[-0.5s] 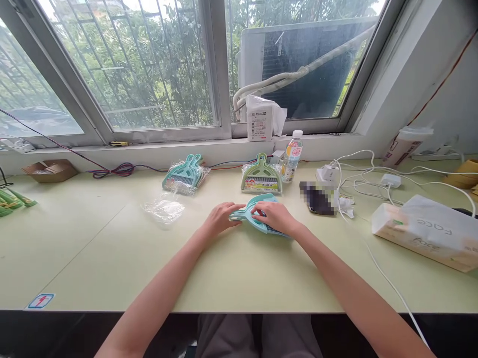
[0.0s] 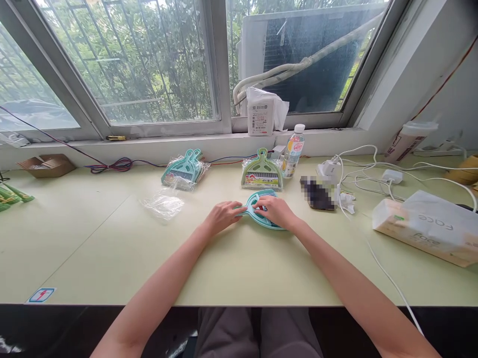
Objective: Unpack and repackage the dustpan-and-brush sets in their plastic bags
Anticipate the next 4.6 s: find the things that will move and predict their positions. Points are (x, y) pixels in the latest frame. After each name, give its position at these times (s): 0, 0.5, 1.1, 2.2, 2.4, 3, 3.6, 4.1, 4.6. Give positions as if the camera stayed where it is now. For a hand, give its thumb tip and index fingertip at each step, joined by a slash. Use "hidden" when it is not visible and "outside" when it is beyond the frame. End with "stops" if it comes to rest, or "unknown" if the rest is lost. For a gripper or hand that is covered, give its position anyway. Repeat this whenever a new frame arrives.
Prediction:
teal dustpan: (265, 208) (266, 208) (253, 202) (242, 199) stops
teal hand brush with blue bristles: (265, 212) (267, 211) (251, 204) (242, 201) stops
colorful paper label card: hidden hidden hidden hidden hidden (239, 228) (244, 214) (249, 213) (251, 210)
left hand: (241, 216)/(247, 212) (242, 214)/(248, 216) (252, 206)/(248, 193) (236, 198)/(234, 190) (236, 198)/(233, 191) (240, 206)/(238, 194) (241, 208)/(240, 197) stops
right hand: (255, 210)/(254, 211) (256, 211)/(255, 212) (258, 192)/(253, 187) (308, 184)/(308, 188) (309, 184)/(303, 181) (254, 214)/(255, 219) (254, 208)/(252, 204) (259, 203)/(254, 194) (261, 201)/(259, 197)

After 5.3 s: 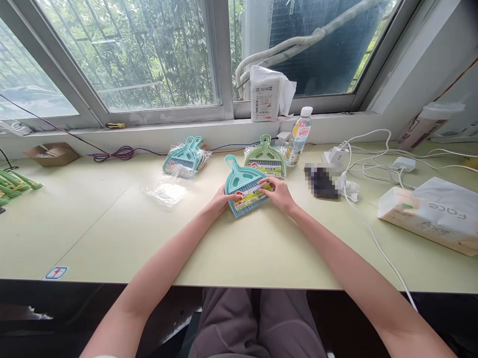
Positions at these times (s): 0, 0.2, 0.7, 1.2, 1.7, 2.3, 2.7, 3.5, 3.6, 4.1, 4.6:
teal dustpan: (246, 188) (245, 188) (243, 180) (244, 179) (245, 179) (247, 179) (249, 179) (254, 179) (253, 178) (255, 176) (257, 174)
teal hand brush with blue bristles: (244, 185) (244, 185) (241, 177) (242, 176) (243, 176) (246, 176) (247, 176) (252, 177) (252, 176) (253, 173) (256, 171)
colorful paper label card: (251, 197) (251, 196) (250, 188) (251, 186) (252, 187) (254, 187) (255, 186) (260, 185) (259, 184) (261, 182) (264, 181)
clear plastic bag: (165, 192) (165, 192) (165, 192) (165, 192) (165, 192) (165, 192) (165, 192) (193, 190) (194, 191) (190, 164) (222, 201)
left hand: (243, 197)/(242, 185) (243, 197)/(241, 185) (240, 190)/(235, 179) (243, 190)/(236, 176) (245, 190)/(237, 176) (247, 192)/(239, 174) (245, 189)/(239, 175) (198, 186)/(203, 170) (202, 183)/(205, 168) (202, 182)/(213, 182) (214, 184)/(215, 174)
right hand: (260, 189)/(258, 186) (260, 189)/(258, 183) (270, 178)/(282, 170) (252, 190)/(252, 185) (252, 188)/(254, 184) (254, 187)/(254, 185) (254, 187)/(255, 186) (258, 185)/(260, 184) (258, 185)/(259, 184) (260, 183)/(261, 183) (262, 183)/(264, 182)

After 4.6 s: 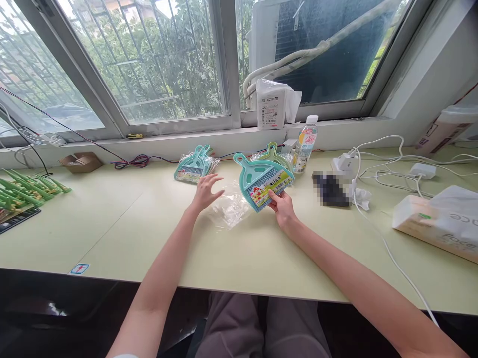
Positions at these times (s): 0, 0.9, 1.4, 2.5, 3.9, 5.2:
teal dustpan: (264, 181) (254, 185) (251, 194) (252, 195) (255, 187) (260, 182)
teal hand brush with blue bristles: (262, 178) (253, 183) (250, 192) (251, 192) (253, 184) (258, 181)
colorful paper label card: (270, 188) (262, 190) (260, 196) (261, 197) (260, 192) (266, 191)
clear plastic bag: (229, 207) (219, 187) (215, 186) (217, 168) (236, 170) (245, 170)
left hand: (221, 190)/(223, 181) (211, 186)/(210, 189) (207, 187)/(209, 188) (212, 183)/(213, 186) (237, 193)/(245, 190) (252, 193)/(255, 187)
right hand: (268, 189)/(270, 188) (263, 191)/(264, 189) (259, 198)/(260, 195) (259, 198)/(260, 196) (258, 195)/(261, 192) (262, 192)/(266, 191)

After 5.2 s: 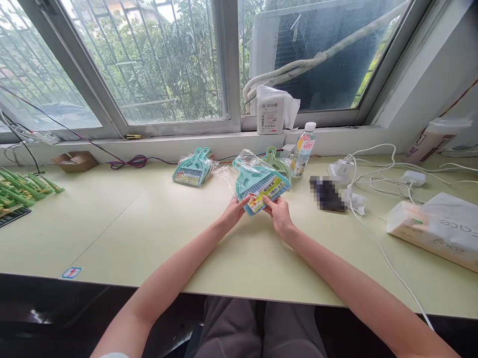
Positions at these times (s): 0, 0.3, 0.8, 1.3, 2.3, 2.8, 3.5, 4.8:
clear plastic bag: (246, 173) (248, 172) (258, 168) (257, 172) (258, 180) (261, 178) (256, 184) (257, 186)
left hand: (252, 196)/(255, 190) (253, 199)/(248, 189) (261, 207)/(259, 192) (254, 197)/(254, 185) (253, 204)/(252, 191) (259, 213)/(264, 200) (216, 179)/(242, 179) (248, 203)/(249, 192)
right hand: (262, 195)/(265, 195) (262, 195)/(263, 194) (268, 189)/(268, 185) (266, 190)/(267, 188) (278, 183)/(275, 185) (270, 189)/(274, 182) (266, 192)/(270, 185) (266, 192)/(268, 186)

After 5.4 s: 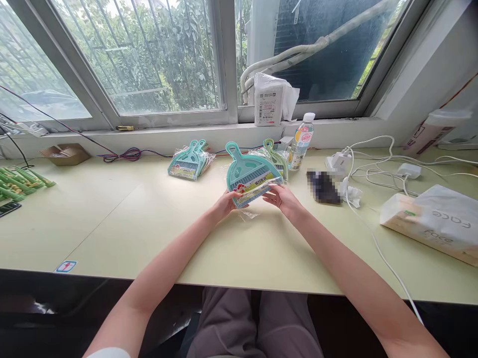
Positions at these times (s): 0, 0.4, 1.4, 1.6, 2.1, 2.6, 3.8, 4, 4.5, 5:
teal dustpan: (251, 178) (245, 177) (248, 183) (251, 183) (251, 185) (258, 175) (268, 170) (268, 162) stops
teal hand brush with blue bristles: (250, 176) (245, 175) (247, 181) (250, 181) (250, 183) (258, 174) (268, 170) (268, 162) stops
colorful paper label card: (255, 186) (249, 185) (251, 192) (254, 191) (252, 193) (257, 185) (267, 180) (267, 171) (266, 167) (265, 171)
clear plastic bag: (251, 182) (245, 180) (248, 185) (251, 185) (251, 187) (258, 178) (268, 172) (268, 164) stops
left hand: (242, 195)/(245, 185) (235, 192)/(240, 186) (237, 194)/(246, 195) (241, 199)/(250, 198) (242, 198)/(247, 196) (245, 192)/(247, 187) (253, 178)/(254, 175) (253, 172)/(249, 161) (254, 166)/(251, 157) (258, 172)/(256, 169)
right hand: (268, 184)/(267, 183) (264, 184)/(259, 186) (270, 182)/(265, 183) (272, 181)/(267, 182) (268, 184)/(266, 178) (275, 184)/(277, 181) (279, 181)/(289, 169) (279, 173)/(289, 162) (277, 167)/(287, 157) (274, 172)/(281, 161)

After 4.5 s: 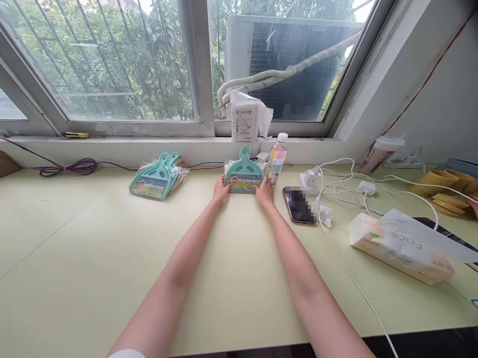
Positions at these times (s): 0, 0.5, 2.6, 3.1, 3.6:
teal dustpan: (243, 175) (243, 179) (233, 172) (234, 166) (235, 161)
teal hand brush with blue bristles: (243, 175) (243, 179) (233, 173) (234, 168) (235, 163)
colorful paper label card: (243, 184) (243, 190) (232, 184) (233, 178) hidden
clear plastic bag: (243, 177) (243, 182) (233, 175) (234, 169) (235, 163)
bagged green dustpan-and-brush set: hidden hidden (236, 172) (230, 160) (231, 148)
left hand: (231, 184)/(228, 174) (235, 191)/(233, 187) (225, 180)/(218, 170) (226, 174)/(223, 165) (225, 171)/(220, 162)
right hand: (254, 185)/(264, 174) (252, 190)/(259, 179) (244, 186)/(254, 175) (246, 177)/(252, 166) (246, 171)/(255, 162)

